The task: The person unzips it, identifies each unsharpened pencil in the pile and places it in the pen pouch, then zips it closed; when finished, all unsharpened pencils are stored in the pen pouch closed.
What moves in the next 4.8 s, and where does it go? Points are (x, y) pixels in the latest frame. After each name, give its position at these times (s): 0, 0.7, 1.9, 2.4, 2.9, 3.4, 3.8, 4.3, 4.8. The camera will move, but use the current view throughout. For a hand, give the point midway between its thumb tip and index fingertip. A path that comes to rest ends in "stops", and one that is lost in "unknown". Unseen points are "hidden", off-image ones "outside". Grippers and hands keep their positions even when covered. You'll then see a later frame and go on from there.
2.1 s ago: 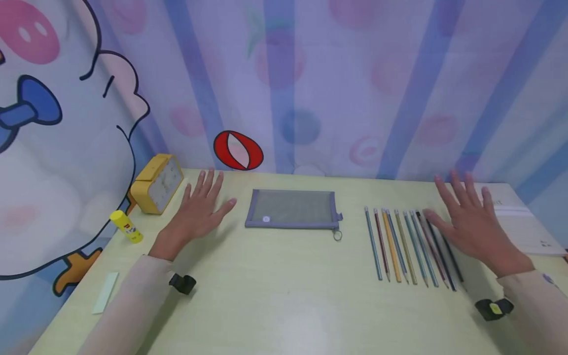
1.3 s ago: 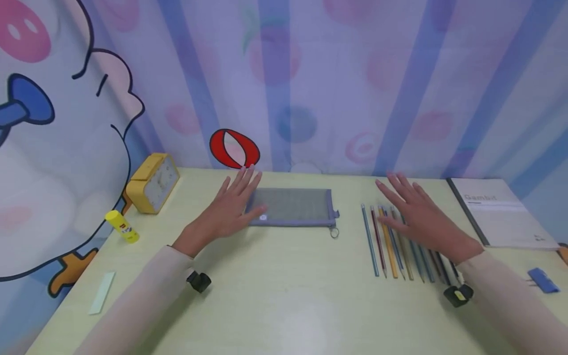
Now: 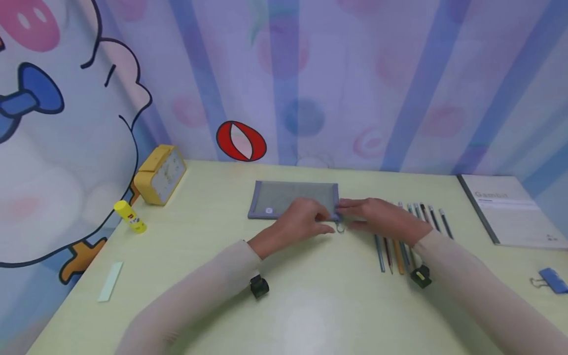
gray mesh pen pouch: (294, 200) (294, 200) (295, 193) (297, 195) (306, 193) (313, 191) (318, 190) (316, 191) (316, 194)
left hand: (323, 226) (333, 228) (331, 197) (325, 198) (314, 197) (290, 190) (267, 185) (261, 185) (277, 203)
right hand: (338, 217) (335, 218) (340, 203) (342, 202) (349, 204) (353, 203) (362, 202) stops

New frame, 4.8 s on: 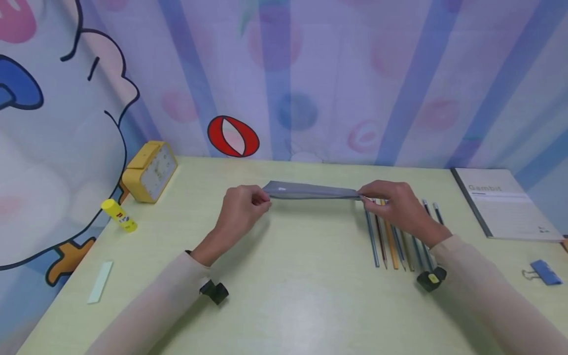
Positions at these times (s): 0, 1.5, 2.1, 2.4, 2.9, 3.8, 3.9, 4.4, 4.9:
gray mesh pen pouch: (310, 190) (305, 197) (305, 208) (307, 212) (310, 210) (304, 209) stops
left hand: (271, 200) (290, 202) (294, 205) (297, 211) (303, 211) stops
right hand: (354, 197) (347, 200) (346, 194) (364, 187) (424, 188) (430, 212) (428, 213) (423, 217) (423, 221)

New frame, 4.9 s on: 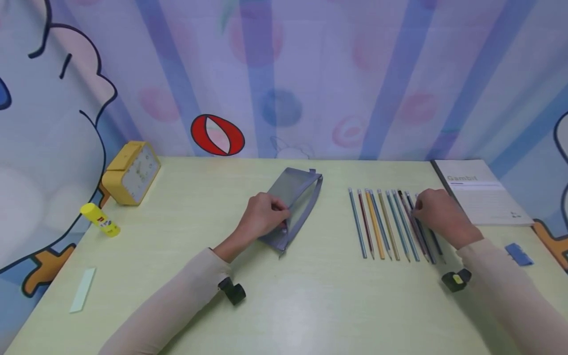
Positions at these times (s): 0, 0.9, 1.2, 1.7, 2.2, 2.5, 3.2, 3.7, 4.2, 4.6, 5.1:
dark blue striped pencil: (421, 228) (424, 217) (402, 214) (381, 211) (338, 218) (316, 221) (293, 212) hidden hidden hidden hidden
right hand: (405, 212) (405, 205) (390, 196) (367, 196) (331, 204) (315, 205) (295, 199) (290, 199) (289, 202) (312, 197) (362, 197)

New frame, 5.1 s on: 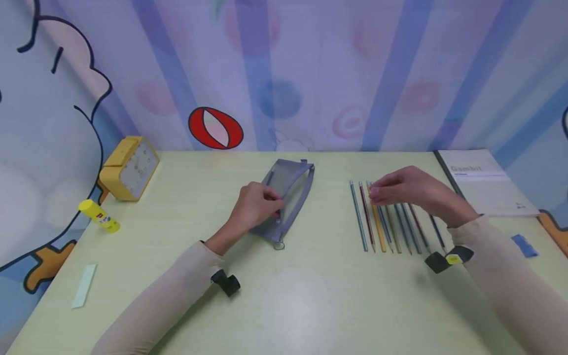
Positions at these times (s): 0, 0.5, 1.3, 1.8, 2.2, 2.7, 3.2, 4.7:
teal blue pencil: (407, 219) (407, 219) (407, 219) (408, 216) (413, 210) (372, 215) (319, 228) hidden
right hand: (362, 191) (396, 201) (399, 199) (398, 197) (395, 195) (357, 194) (309, 209) (284, 195)

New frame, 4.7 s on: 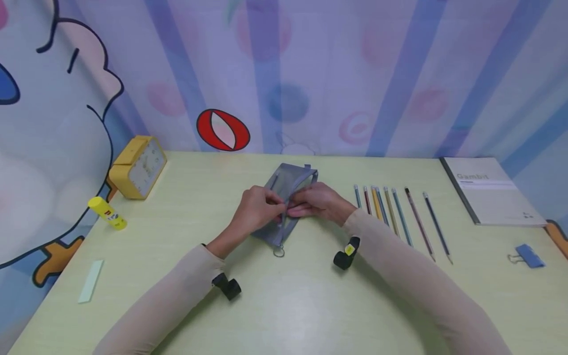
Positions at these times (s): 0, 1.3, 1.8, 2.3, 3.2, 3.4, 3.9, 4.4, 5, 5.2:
tan gold pencil: (391, 212) (391, 212) (402, 221) (405, 223) (358, 222) (336, 226) (294, 216) hidden hidden hidden
right hand: (289, 197) (385, 202) (388, 199) (385, 199) (333, 201) (319, 205) (297, 193) (291, 193) (304, 197) (315, 199)

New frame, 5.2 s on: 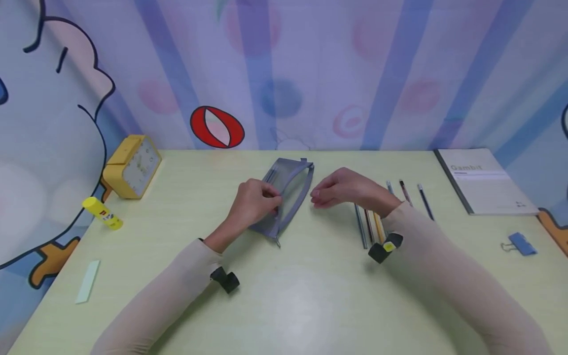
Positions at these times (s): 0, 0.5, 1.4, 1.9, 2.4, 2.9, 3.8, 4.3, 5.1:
orange-yellow pencil: (379, 224) (379, 224) (379, 224) (379, 224) (375, 215) (372, 206) (296, 218) (282, 201) hidden
right hand: (311, 194) (356, 193) (367, 196) (369, 192) (367, 191) (356, 191) (291, 202) (283, 190) (283, 193)

